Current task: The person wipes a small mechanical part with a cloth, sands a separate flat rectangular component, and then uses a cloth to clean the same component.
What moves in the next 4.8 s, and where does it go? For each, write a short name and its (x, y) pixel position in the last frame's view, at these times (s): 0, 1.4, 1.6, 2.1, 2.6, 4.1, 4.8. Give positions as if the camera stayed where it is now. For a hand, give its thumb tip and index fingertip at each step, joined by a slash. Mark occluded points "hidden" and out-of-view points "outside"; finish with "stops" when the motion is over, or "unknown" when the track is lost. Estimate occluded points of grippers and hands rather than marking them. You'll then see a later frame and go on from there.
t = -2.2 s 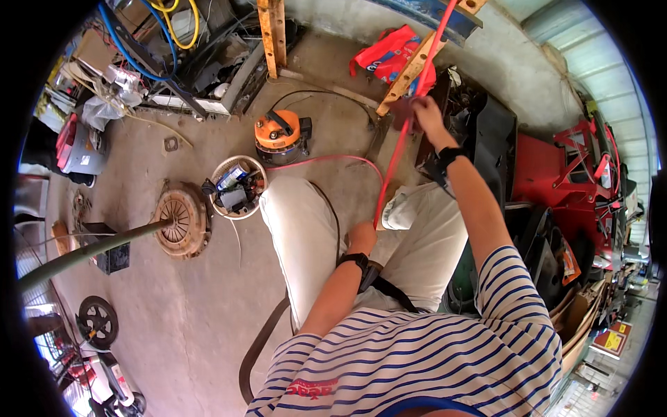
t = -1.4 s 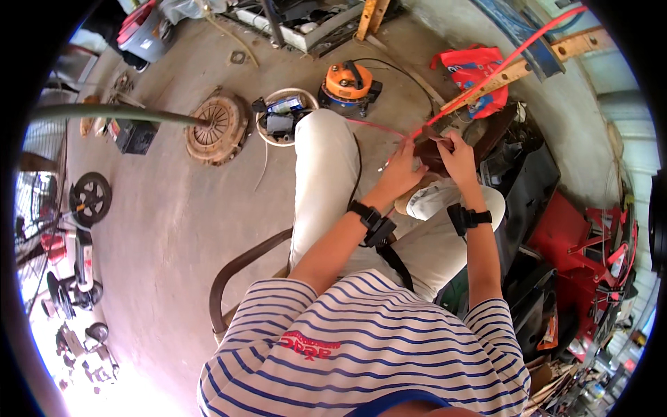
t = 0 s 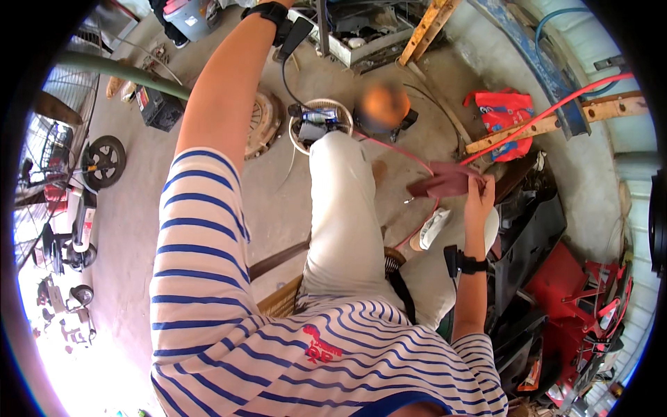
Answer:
maroon cleaning cloth: (445, 181) (440, 171) (448, 175) (445, 171) (454, 175) (467, 195) (453, 201)
flat rectangular grey module with label: (312, 131) (312, 131) (322, 131) (316, 118) (318, 47) (449, 199) (445, 196)
left hand: outside (305, 133)/(303, 127) (307, 135)/(310, 132) (302, 125)/(297, 122) (298, 51)/(287, 53) (428, 189)/(427, 175) (429, 195)/(429, 180)
right hand: (472, 175)/(475, 181) (465, 177)/(466, 180) (465, 180)/(467, 182) (465, 174)/(466, 178) (472, 172)/(470, 175) (467, 197)/(465, 187) (449, 199)/(454, 193)

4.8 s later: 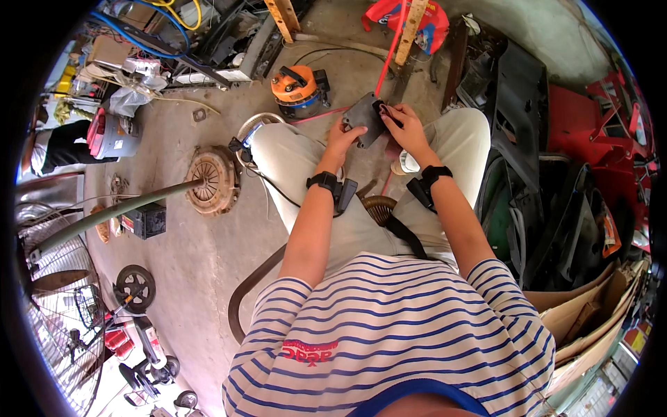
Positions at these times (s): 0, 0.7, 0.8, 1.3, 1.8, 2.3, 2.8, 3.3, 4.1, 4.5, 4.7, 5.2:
maroon cleaning cloth: (393, 117) (392, 134) (394, 135) (393, 136) (396, 146) (396, 146) (391, 149) (390, 146) (399, 139) (386, 152) (383, 138) (389, 137)
flat rectangular grey module with label: (365, 119) (363, 118) (361, 118) (367, 119) (370, 120) (369, 120) (362, 122) (365, 122) (356, 127) (358, 134) (359, 137) (363, 131)
left hand: (365, 128)/(358, 116) (358, 120)/(351, 110) (358, 121)/(349, 110) (363, 124)/(351, 111) (363, 123)/(352, 107) (363, 124)/(350, 106) (355, 121)/(347, 111) (346, 111)/(353, 116) (343, 110)/(338, 110) (358, 116)/(351, 117) (362, 120)/(352, 118) (358, 115)/(354, 114)
right hand: (387, 117)/(389, 108) (388, 116)/(387, 115) (389, 116)/(387, 117) (389, 117)/(389, 113) (392, 114)/(384, 121) (392, 115)/(384, 121) (386, 123)/(380, 118) (383, 135)/(377, 116) (384, 119)/(382, 115) (376, 132)/(372, 125) (377, 140)/(374, 135) (394, 112)/(391, 108)

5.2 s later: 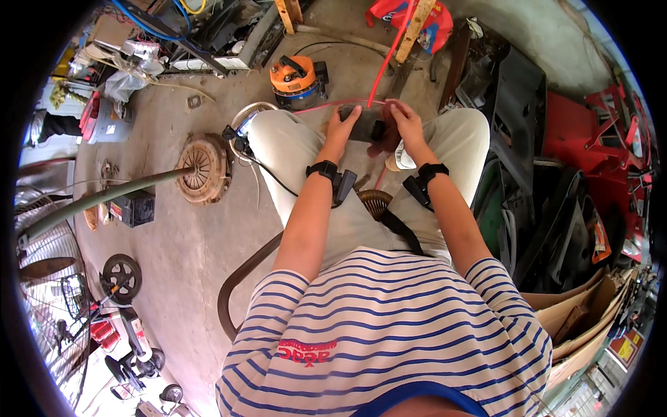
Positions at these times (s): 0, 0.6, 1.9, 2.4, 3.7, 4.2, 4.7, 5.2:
maroon cleaning cloth: (388, 131) (377, 119) (375, 111) (386, 144) (373, 143) (376, 150) (371, 147) (345, 114)
flat rectangular grey module with label: (363, 124) (364, 132) (361, 126) (369, 130) (360, 119) (360, 123) (352, 120) (332, 123)
left hand: (359, 107)/(354, 106) (362, 114)/(356, 113) (348, 102)/(366, 106) (361, 119)/(367, 120) (353, 115)/(349, 116) (353, 120)/(349, 121) (341, 106)/(342, 110) (315, 105)/(335, 105)
right hand: (395, 106)/(392, 103) (375, 127)/(372, 119) (371, 128)/(376, 107) (380, 116)/(381, 118) (369, 109)/(377, 112) (369, 114)/(376, 113) (369, 102)/(371, 103) (344, 142)/(341, 126)

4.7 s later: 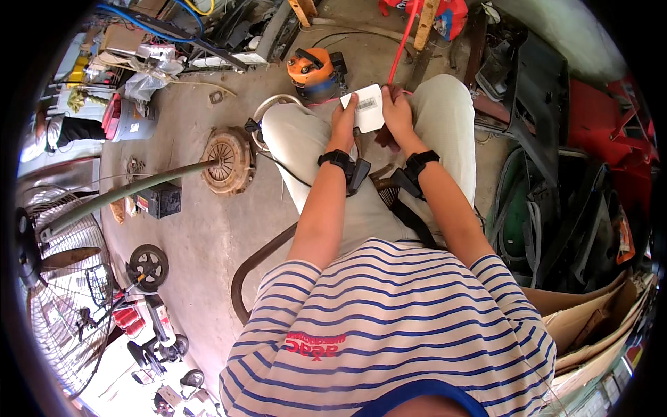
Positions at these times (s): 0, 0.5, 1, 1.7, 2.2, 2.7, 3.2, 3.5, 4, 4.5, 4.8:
maroon cleaning cloth: (387, 136) (358, 103) (400, 119) (418, 111) (381, 116) (382, 108) (372, 118) (378, 126) (377, 115) (389, 114) (394, 118)
flat rectangular grey module with label: (366, 108) (347, 112) (379, 120) (397, 97) (365, 106) (373, 116) (368, 127) (373, 130) (373, 127) (376, 120) (373, 113)
left hand: (353, 95)/(356, 99) (327, 96)/(349, 95) (368, 97)/(369, 104) (378, 102)/(377, 107) (371, 99)/(370, 101) (366, 95)/(384, 101) (363, 97)/(380, 107) (373, 101)/(383, 111) (361, 96)/(386, 108) (384, 125)/(387, 119) (375, 113)/(380, 111)
right hand: (381, 89)/(385, 90) (358, 131)/(355, 115) (389, 96)/(386, 97) (422, 87)/(417, 86) (388, 108)/(383, 112) (390, 108)/(382, 111) (381, 131)/(374, 126) (385, 132)/(378, 124) (388, 126)/(381, 118) (397, 120)/(392, 114) (405, 123)/(401, 115)

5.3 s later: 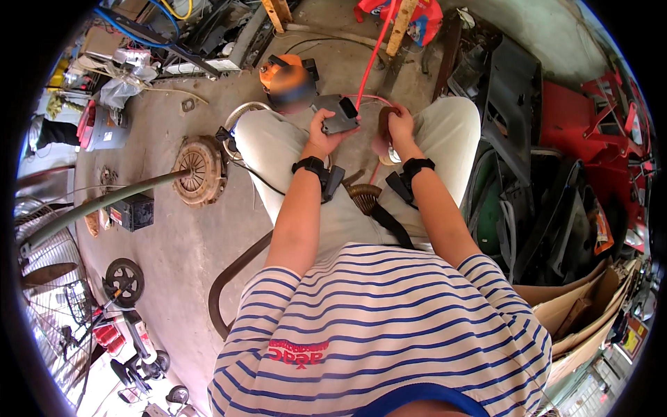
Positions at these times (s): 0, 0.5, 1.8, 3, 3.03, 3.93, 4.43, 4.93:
maroon cleaning cloth: (386, 125) (366, 131) (371, 132) (359, 148) (360, 148) (357, 133) (358, 125) (365, 138)
flat rectangular grey module with label: (336, 114) (342, 119) (347, 122) (341, 121) (341, 121) (340, 122) (343, 120) (346, 118)
left hand: (330, 113)/(345, 104) (340, 120)/(347, 115) (350, 124)/(354, 124) (343, 121)/(346, 122) (342, 121)/(346, 121) (343, 120)/(347, 123) (349, 118)/(332, 97) (347, 123)/(350, 122)
right hand: (392, 113)/(396, 103) (369, 120)/(373, 96) (373, 122)/(374, 103) (367, 137)/(357, 116) (367, 136)/(358, 117) (361, 127)/(357, 114) (371, 121)/(366, 109) (364, 127)/(360, 116)

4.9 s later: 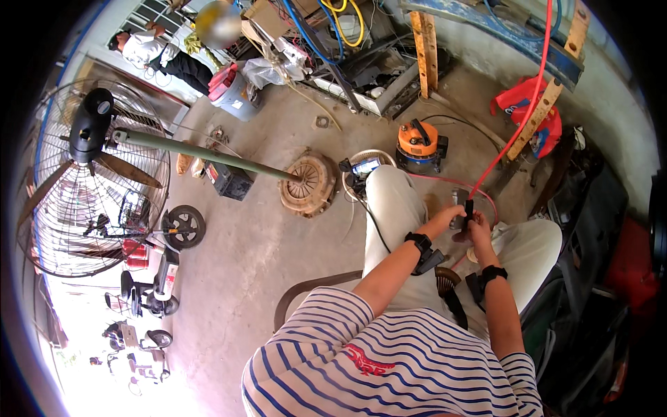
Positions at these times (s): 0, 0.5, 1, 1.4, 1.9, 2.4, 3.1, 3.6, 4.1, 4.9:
maroon cleaning cloth: (466, 230) (472, 206) (464, 207) (469, 216) (470, 222) (473, 218) (488, 206) (475, 211) (475, 221) (479, 215)
left hand: (460, 213)/(462, 212) (456, 200)/(461, 206) (452, 200)/(456, 206) (454, 201)/(456, 205) (452, 200)/(456, 207) (452, 206)/(449, 209) (453, 207)/(451, 210) (456, 212)/(457, 216) (462, 215)/(462, 223) (473, 221)/(472, 223)
right hand: (469, 220)/(470, 210) (465, 219)/(469, 199) (465, 213)/(467, 198) (471, 219)/(470, 201) (471, 227)/(468, 210) (467, 225)/(473, 203) (473, 218)/(479, 196) (476, 209)/(481, 204) (471, 216)/(481, 216) (480, 209)/(483, 210)

